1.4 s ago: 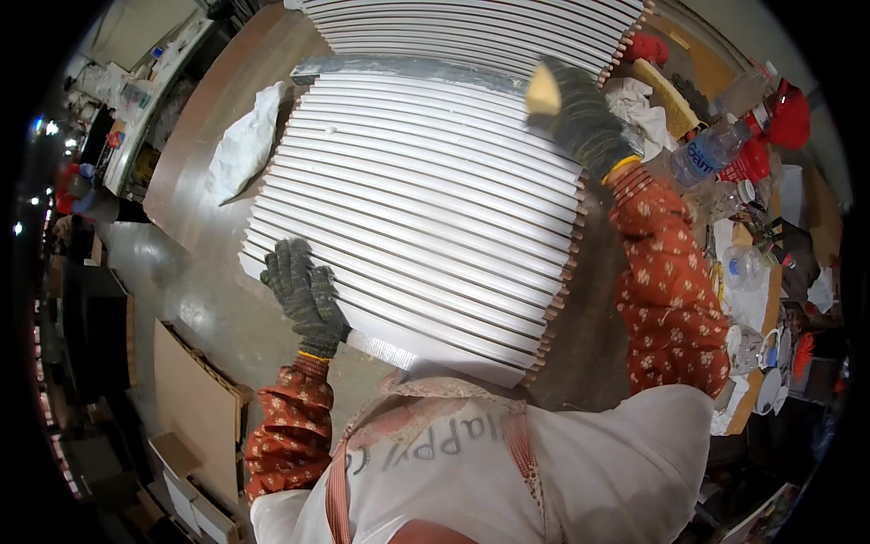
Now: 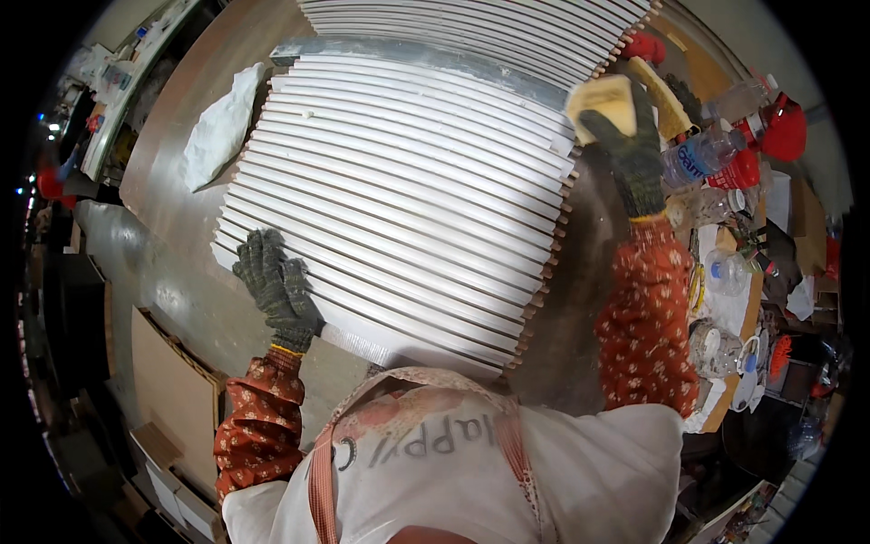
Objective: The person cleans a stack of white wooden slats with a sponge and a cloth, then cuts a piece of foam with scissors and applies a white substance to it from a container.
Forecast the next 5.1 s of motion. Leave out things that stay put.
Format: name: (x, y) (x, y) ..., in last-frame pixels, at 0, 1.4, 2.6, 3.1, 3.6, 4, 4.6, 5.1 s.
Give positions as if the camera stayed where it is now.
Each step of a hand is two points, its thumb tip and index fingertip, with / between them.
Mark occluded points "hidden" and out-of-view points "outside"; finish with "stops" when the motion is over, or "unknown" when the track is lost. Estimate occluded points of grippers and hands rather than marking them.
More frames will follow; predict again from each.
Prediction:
yellow sponge block: (601, 106) (620, 153) (579, 174) (585, 169) (584, 165) (639, 248) (693, 295) (665, 218)
white cloth: (220, 129) (220, 129) (391, 125) (474, 88) (254, 66) (511, 91) (496, 168) (560, 153)
left hand: (293, 265)/(273, 236) (281, 76)/(282, 72) (384, 110)/(380, 84) (478, 109)/(508, 99) (260, 63)/(267, 47) (543, 126)/(555, 116) (488, 140)/(494, 121) (381, 63)/(379, 49)
right hand: (580, 116)/(595, 80) (616, 143)/(624, 148) (565, 194)/(582, 173) (570, 191)/(593, 173) (595, 173)/(584, 162) (654, 268)/(639, 241) (600, 241)/(686, 233) (554, 145)/(588, 112)

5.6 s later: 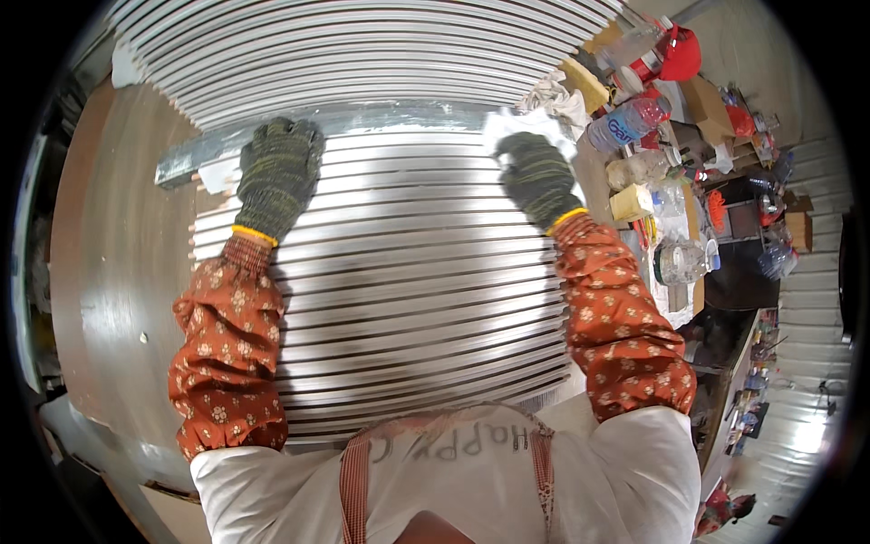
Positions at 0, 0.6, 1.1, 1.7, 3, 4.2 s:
white cloth: (530, 133) (590, 160) (556, 157) (574, 153) (498, 324) (498, 324)
gray sandpaper sheet: hidden hidden hidden hidden (614, 246) (330, 129)
left hand: (317, 146)/(308, 127) (314, 141)/(303, 126) (321, 147)/(301, 127) (337, 155)/(317, 131) (316, 151)/(294, 126) (264, 158)/(253, 143)
right hand: (505, 158)/(495, 152) (577, 166)/(571, 154) (547, 153)/(558, 121) (575, 170)/(565, 141) (603, 246)/(626, 225) (344, 166)/(325, 132)

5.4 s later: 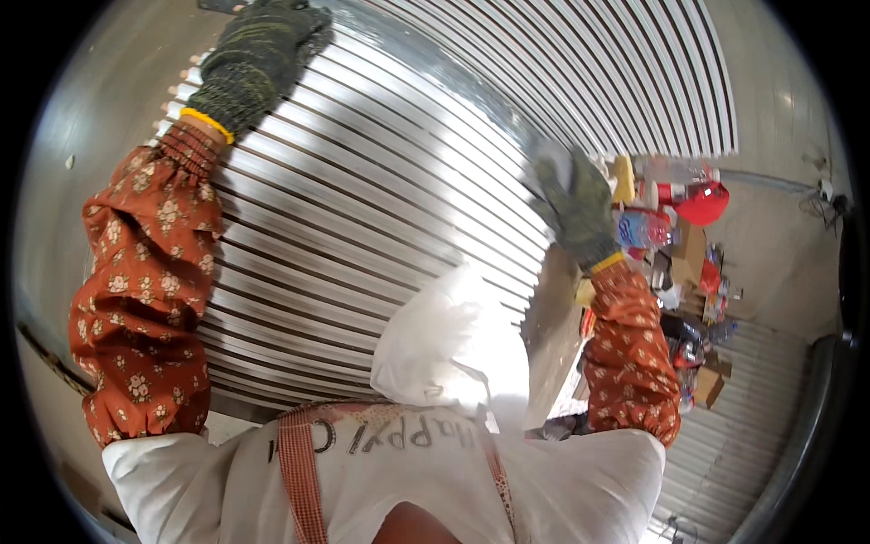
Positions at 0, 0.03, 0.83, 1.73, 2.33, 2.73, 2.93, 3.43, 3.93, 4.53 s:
gray sandpaper sheet: (549, 166) (570, 187) (598, 223) (580, 206) (485, 118) (559, 191) (476, 109) (580, 218) (417, 110) (441, 124)
left hand: (318, 35)/(321, 15) (315, 34)/(319, 15) (302, 36)/(309, 15) (290, 33)/(303, 11) (281, 45)/(286, 19) (297, 37)/(283, 24) (323, 33)/(314, 29) (321, 38)/(320, 20) (283, 70)/(279, 23) (278, 69)/(273, 24)
right hand: (535, 194)/(541, 160) (552, 212)/(558, 178) (579, 236)/(591, 206) (563, 232)/(577, 203) (453, 162)/(461, 120) (530, 199)/(554, 175) (453, 154)/(451, 106) (561, 242)/(582, 210) (422, 175)/(451, 109) (439, 178)/(428, 133)

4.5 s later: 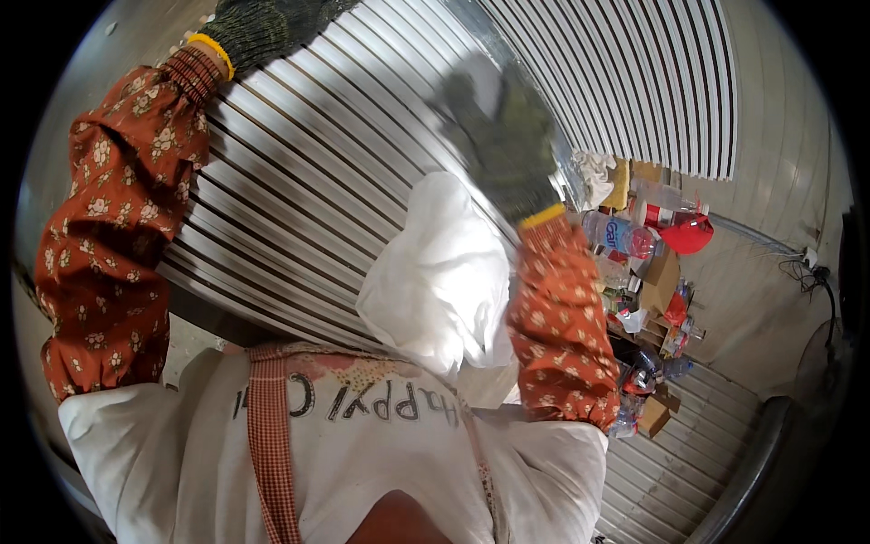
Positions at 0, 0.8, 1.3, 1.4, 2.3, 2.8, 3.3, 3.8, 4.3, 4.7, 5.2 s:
white cloth: (438, 279) (438, 279) (438, 279) (438, 279) (438, 279) (438, 279) (438, 279) (438, 279) (426, 270) (340, 94) (419, 155)
gray sandpaper sheet: (476, 84) (552, 181) (464, 47) (447, 58) (501, 152) (567, 237) (370, 33) (559, 315) (510, 318) (514, 338) (514, 338)
left hand: outside outside outside outside outside outside outside outside (387, 258)/(393, 225) (302, 110)/(289, 86) (381, 155)/(395, 123)
right hand: (460, 131)/(463, 88) (527, 198)/(539, 164) (433, 94)/(443, 47) (429, 113)/(433, 61) (466, 184)/(478, 140) (552, 262)/(560, 231) (360, 88)/(399, 31) (533, 323)/(553, 302) (497, 319)/(518, 306) (484, 314)/(521, 314) (456, 342)/(506, 345)

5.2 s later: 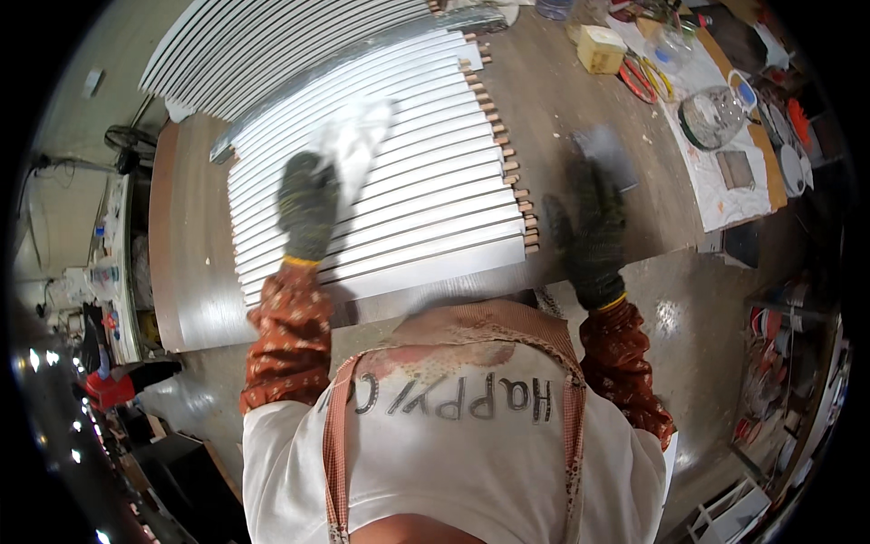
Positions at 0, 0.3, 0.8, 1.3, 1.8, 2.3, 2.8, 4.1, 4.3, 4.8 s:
yellow sponge block: (601, 49) (601, 49) (601, 49) (601, 49) (599, 43) (472, 130) (436, 234) (465, 152) (359, 187) (317, 202)
white cloth: (353, 147) (299, 201) (384, 161) (365, 95) (250, 319) (392, 300) (449, 294) (401, 312) (403, 317) hidden
left hand: (332, 172)/(317, 156) (282, 226)/(260, 203) (354, 200)/(353, 162) (302, 144)/(279, 126) (221, 348)/(223, 341) (369, 288)/(311, 243) (462, 286)/(400, 199) (386, 284)/(352, 246) (389, 285)/(354, 247) (392, 276)/(363, 247)
right hand: (543, 208)/(578, 159) (592, 169)/(597, 131) (491, 229)/(520, 154) (565, 148)/(590, 102) (582, 46)/(620, 15) (501, 141)/(456, 52) (457, 205)/(428, 200) (470, 171)/(435, 124) (375, 201)/(336, 162) (332, 212)/(291, 178)

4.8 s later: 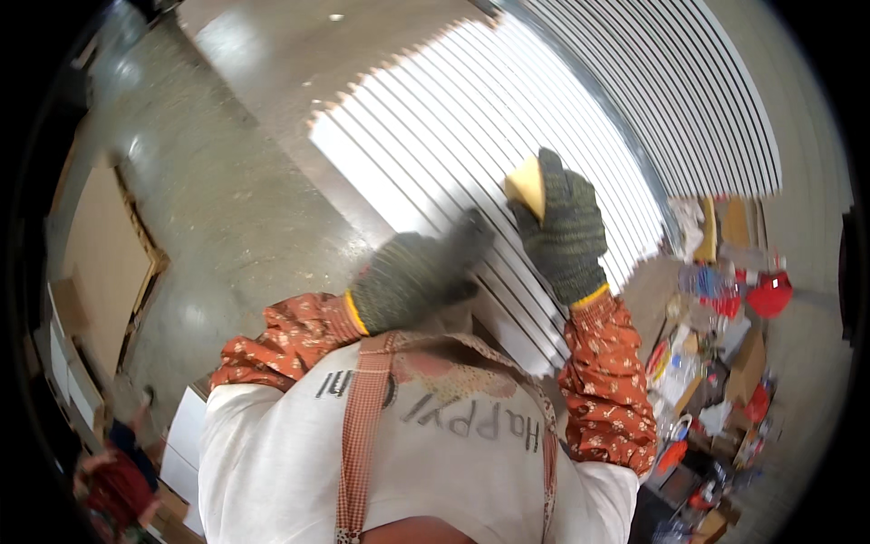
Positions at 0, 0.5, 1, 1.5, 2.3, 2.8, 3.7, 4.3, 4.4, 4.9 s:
yellow sponge block: (527, 185) (552, 150) (517, 103) (564, 186) (612, 315) (631, 346) (540, 184) (402, 38) (402, 58) (493, 239)
left hand: (469, 281)/(480, 235) (518, 282)/(525, 248) (524, 283)/(546, 252) (491, 300)/(518, 259) (459, 283)/(486, 234) (458, 282)/(486, 236) (457, 289)/(481, 243) (472, 304)/(491, 265) (480, 309)/(495, 271) (474, 314)/(480, 284)
right hand: (519, 201)/(553, 153) (521, 151)/(539, 113) (519, 148)/(549, 107) (596, 304)/(633, 282) (598, 323)/(639, 308) (612, 343)/(649, 331) (525, 202)/(564, 154) (377, 60)/(399, 8) (382, 80)/(411, 22) (486, 264)/(508, 201)

